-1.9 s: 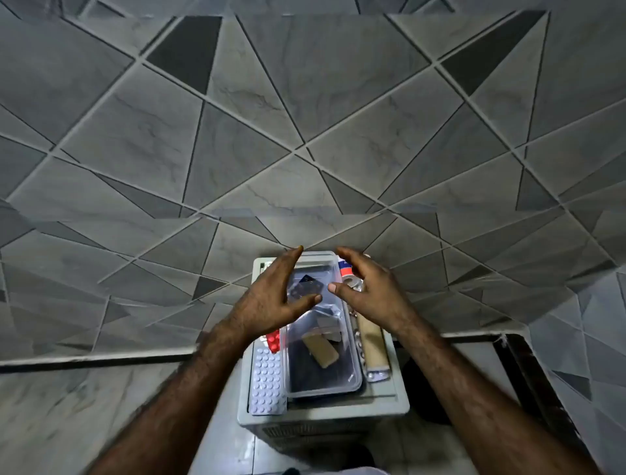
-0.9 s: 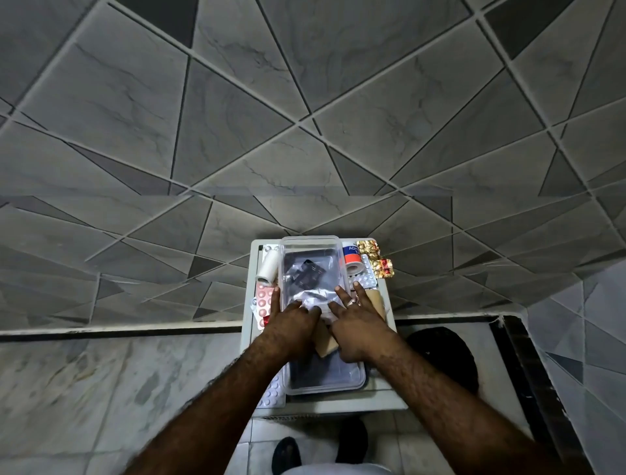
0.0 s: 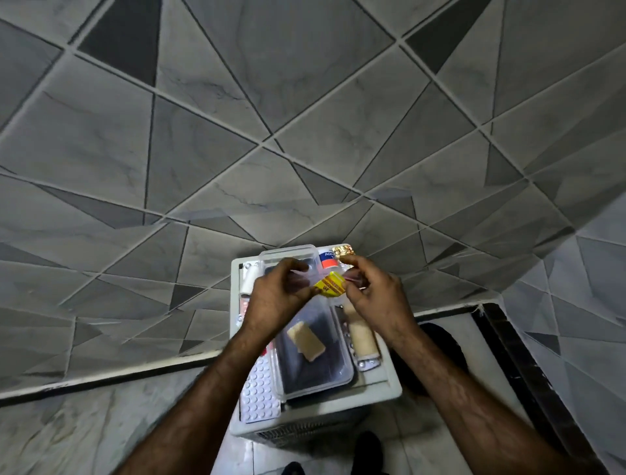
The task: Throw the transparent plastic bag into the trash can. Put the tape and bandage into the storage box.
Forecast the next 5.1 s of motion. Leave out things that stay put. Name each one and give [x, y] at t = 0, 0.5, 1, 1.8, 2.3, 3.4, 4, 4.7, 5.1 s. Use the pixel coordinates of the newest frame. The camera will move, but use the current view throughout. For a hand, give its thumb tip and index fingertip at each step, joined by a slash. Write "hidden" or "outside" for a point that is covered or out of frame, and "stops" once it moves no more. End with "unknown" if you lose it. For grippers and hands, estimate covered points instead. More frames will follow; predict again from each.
transparent plastic bag with yellow label: [326, 283] [455, 284] [524, 302] [460, 350] [439, 350] hidden hidden hidden hidden
left hand: [317, 290]/[306, 271] [433, 291]/[426, 292] [508, 296]/[504, 294] [452, 344]/[448, 342] [442, 353]/[438, 351] [505, 277]/[495, 263] [434, 275]/[426, 252] [318, 318]/[307, 290] [280, 330]/[275, 306]
right hand: [348, 284]/[339, 259] [484, 287]/[481, 273] [545, 301]/[548, 292] [480, 351]/[476, 345] [447, 354]/[447, 353] [524, 280]/[522, 273] [454, 270]/[459, 254] [347, 294]/[346, 280] [343, 307]/[341, 296]

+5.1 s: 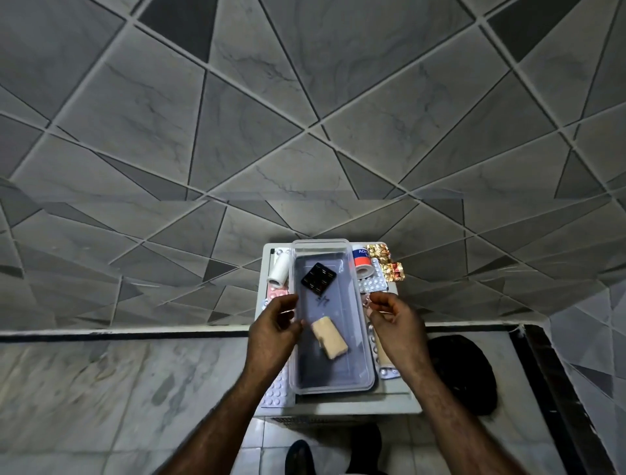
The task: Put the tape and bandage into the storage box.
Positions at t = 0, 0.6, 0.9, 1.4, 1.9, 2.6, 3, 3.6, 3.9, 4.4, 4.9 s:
white bandage roll: [280, 268] [280, 268] [280, 268] [282, 263] [277, 263] [303, 252] [311, 252] [305, 268] stops
long tan bandage roll: [384, 356] [384, 356] [384, 318] [382, 314] [381, 316] [348, 271] [336, 274] stops
red and blue adhesive tape roll: [362, 261] [362, 261] [362, 261] [362, 261] [362, 261] hidden hidden [362, 261] [361, 262] [361, 259] [368, 248]
left hand: [302, 323]/[299, 299] [275, 322]/[266, 307] [276, 291]/[266, 276] [287, 270]/[271, 265] [283, 272]/[265, 265] [312, 256]/[292, 250] [322, 261]/[301, 253] [278, 284]/[272, 271] [282, 313]/[275, 293] [287, 332]/[283, 314] [285, 328]/[283, 314]
right hand: [369, 310]/[368, 298] [376, 321]/[379, 307] [378, 324]/[382, 305] [372, 323]/[390, 299] [369, 321]/[390, 294] [338, 271]/[356, 247] [329, 267]/[346, 245] [368, 273]/[368, 248] [366, 280]/[358, 241] [360, 275]/[362, 242] [363, 261]/[373, 232]

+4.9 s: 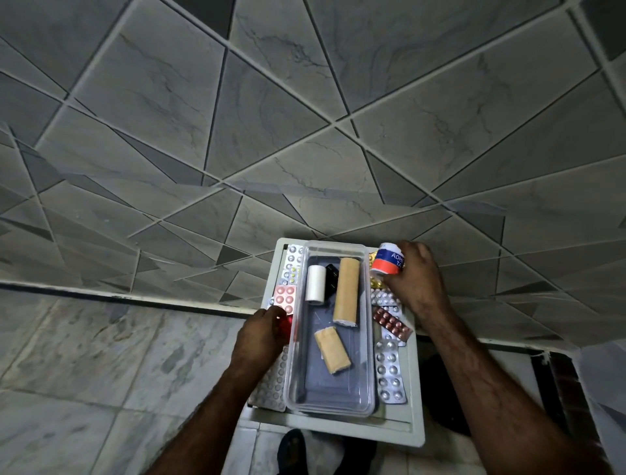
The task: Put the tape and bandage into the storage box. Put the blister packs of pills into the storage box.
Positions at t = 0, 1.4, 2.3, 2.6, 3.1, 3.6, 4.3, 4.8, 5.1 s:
red and blue adhesive tape roll: [387, 260] [315, 306] stops
small bright red blister pack: [284, 327] hidden [307, 350] stops
pink blister pack: [285, 299] [285, 299] [280, 312] [279, 312] [282, 310] [270, 312] [304, 369] [313, 422] [313, 422]
blister pack of dark red pills: [392, 324] [392, 324] [388, 322] [384, 320] [386, 314] [369, 318] [361, 365] [361, 358] [361, 358]
silver blister pack of large round pills: [390, 379] [390, 379] [390, 379] [390, 379] [390, 379] [390, 379] [390, 378] [390, 377] [388, 366]
left hand: [288, 334]/[287, 318] [313, 335]/[305, 327] [280, 328]/[268, 327] [287, 325]/[271, 324] [288, 320]/[276, 326] [280, 319]/[278, 320] [323, 359]/[315, 358] [267, 340]/[258, 334] [283, 372]/[261, 355]
right hand: [380, 275]/[396, 244] [309, 322]/[318, 280] [394, 324]/[395, 321] [394, 334]/[393, 323] [387, 329]/[390, 322] [366, 327]/[375, 315] [364, 345]/[368, 337] [381, 380]/[400, 368] [378, 384]/[395, 374]

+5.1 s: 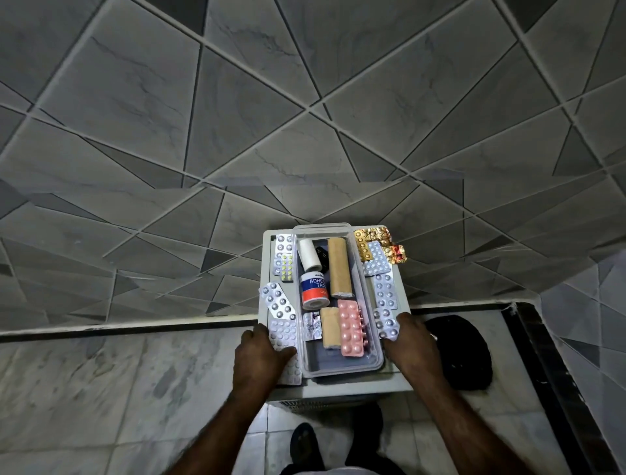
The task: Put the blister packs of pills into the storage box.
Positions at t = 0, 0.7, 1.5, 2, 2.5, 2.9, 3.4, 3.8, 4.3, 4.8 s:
large silver blister pack: [285, 351] [274, 343] [301, 312] [320, 335] stops
silver blister pack of large round pills: [387, 325] [391, 315] [344, 319] [346, 331] [352, 331] stops
small blister pack of yellow pills: [287, 267] [287, 267] [287, 267] [287, 267] [287, 267] [287, 267] [286, 264] [286, 262] [286, 259] [305, 236]
gold blister pack: [363, 246] [363, 246] [363, 246] [363, 246] [363, 246] [363, 246] [360, 242] [361, 243] [362, 239] [339, 240]
left hand: [294, 349]/[269, 339] [266, 337]/[261, 334] [291, 301]/[286, 297] [314, 324]/[307, 313] [290, 273]/[285, 279] [279, 270]/[272, 274] [288, 261]/[277, 260] [289, 266]/[282, 272] [285, 256]/[281, 261] [305, 232]/[301, 238]
right hand: [382, 341]/[395, 330] [391, 318]/[401, 307] [346, 323]/[355, 309] [353, 324]/[355, 320] [393, 278]/[392, 281] [388, 258]/[390, 254] [361, 250]/[376, 246] [359, 251]/[369, 253] [360, 243]/[365, 244] [345, 241]/[348, 239]

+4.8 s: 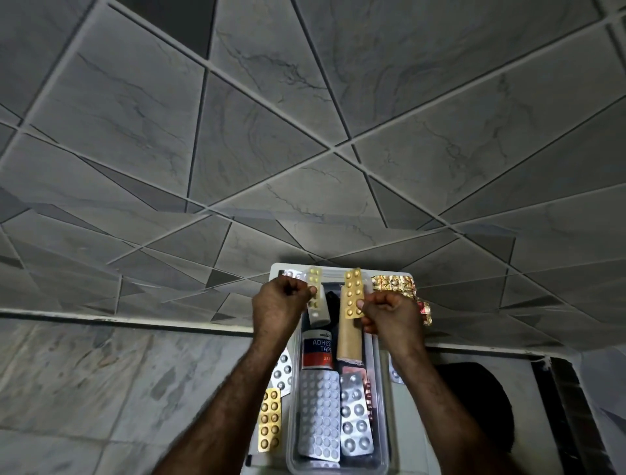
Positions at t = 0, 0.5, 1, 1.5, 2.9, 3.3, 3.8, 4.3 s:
gold blister pack: [354, 293] [335, 313] [335, 313] [335, 313] hidden hidden hidden hidden
silver blister pack of round pills: [294, 275] [294, 275] [289, 287] [290, 288] [331, 295] [332, 296] [334, 296] [330, 307]
silver blister pack of small pills: [392, 320] [392, 320] [389, 311] [388, 313] hidden [352, 301] [349, 323] [354, 325]
left hand: [314, 286]/[308, 292] [285, 290]/[281, 292] [295, 303]/[276, 301] [293, 308]/[275, 302] [347, 342]/[331, 301] [341, 354]/[338, 296] [335, 346]/[338, 307] [273, 343]/[262, 328]
right hand: [360, 303]/[364, 300] [388, 301]/[387, 300] [379, 315]/[395, 307] [390, 314]/[393, 308] [342, 311]/[342, 292] [344, 342]/[331, 322] [357, 317]/[351, 308] [420, 312]/[430, 304]

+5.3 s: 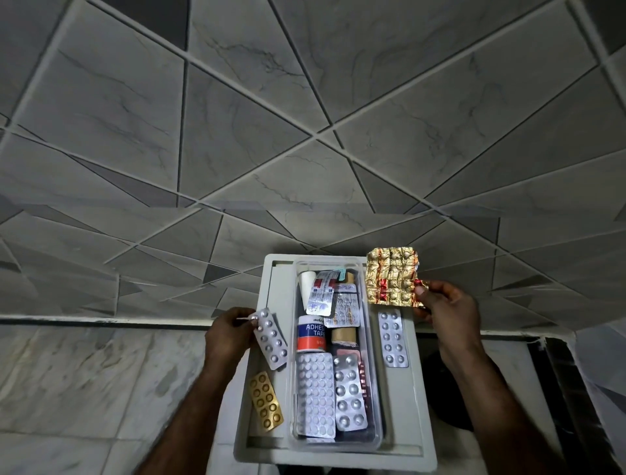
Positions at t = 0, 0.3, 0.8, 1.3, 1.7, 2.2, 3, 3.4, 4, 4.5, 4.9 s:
silver ten-pill blister pack: [269, 339] [264, 315] [302, 371] [314, 398] stops
gold and red foil pill strip: [393, 277] [395, 281] [339, 344] [329, 353] stops
gold blister pack with silver back: [265, 401] [265, 401] [265, 401] [265, 401] [265, 401] hidden hidden [260, 375] [304, 290] [310, 294] [310, 294]
silver ten-pill blister pack: [393, 339] [393, 339] [393, 339] [393, 339] [390, 339] [392, 333] [390, 336] [383, 332] [361, 286] [347, 294] [347, 294]
left hand: [255, 322]/[256, 314] [245, 301]/[247, 290] [287, 337]/[291, 333] [309, 368]/[309, 356] [277, 329]/[267, 334] [273, 391]/[256, 371] [270, 372]/[260, 370] [253, 363]/[251, 349] [298, 282]/[291, 267] [301, 312]/[286, 301] [292, 320]/[291, 313]
right hand: [417, 289]/[418, 283] [425, 298]/[426, 290] [372, 350]/[373, 345] [363, 361]/[361, 359] [397, 340]/[406, 334] [379, 349]/[395, 333] [387, 358]/[400, 330] [383, 351]/[400, 336] [361, 302]/[369, 289] [352, 318]/[345, 309] [375, 352]/[369, 347]

